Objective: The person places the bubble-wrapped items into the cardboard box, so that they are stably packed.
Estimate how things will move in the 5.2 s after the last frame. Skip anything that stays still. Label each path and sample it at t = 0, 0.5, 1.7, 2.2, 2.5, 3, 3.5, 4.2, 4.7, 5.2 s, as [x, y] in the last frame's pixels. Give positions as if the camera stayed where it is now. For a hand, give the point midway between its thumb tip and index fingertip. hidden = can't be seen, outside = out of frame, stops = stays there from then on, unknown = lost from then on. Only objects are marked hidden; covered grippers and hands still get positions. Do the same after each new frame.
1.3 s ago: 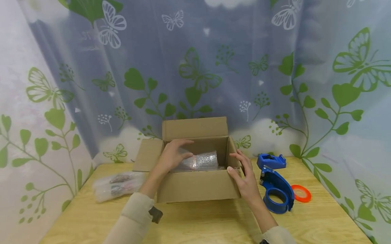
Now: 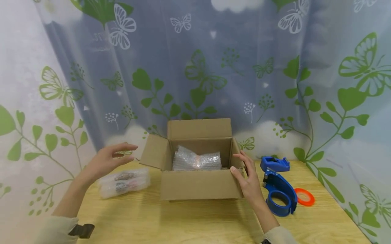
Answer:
bubble-wrapped pink and dark item: [125, 187] [125, 187] [130, 184] [134, 190] [132, 192] [120, 175] [110, 153] [143, 130] [180, 136] [199, 146]
left hand: [139, 151] [126, 165] [132, 184] [134, 189] [130, 189] [118, 175] [111, 154] [141, 133] [174, 137] [192, 146]

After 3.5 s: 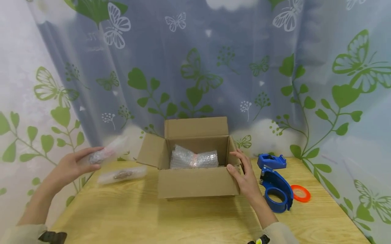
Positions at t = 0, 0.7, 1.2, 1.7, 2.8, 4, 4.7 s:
bubble-wrapped pink and dark item: [105, 153] [138, 129] [175, 135] [195, 144] [201, 163] [197, 167] [197, 167]
left hand: [108, 154] [137, 133] [171, 136] [188, 145] [198, 158] [164, 141] [131, 150]

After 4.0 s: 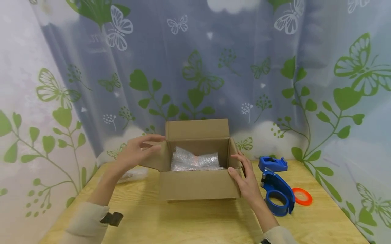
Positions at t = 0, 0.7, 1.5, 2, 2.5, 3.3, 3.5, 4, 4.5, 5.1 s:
slim bubble-wrapped brown item: [128, 176] [128, 176] [127, 174] [128, 180] [123, 175] [118, 145] [125, 136] [165, 131] [203, 142] [206, 151]
left hand: [165, 143] [132, 151] [130, 171] [132, 179] [126, 174] [118, 149] [122, 141] [160, 134] [194, 144] [200, 152]

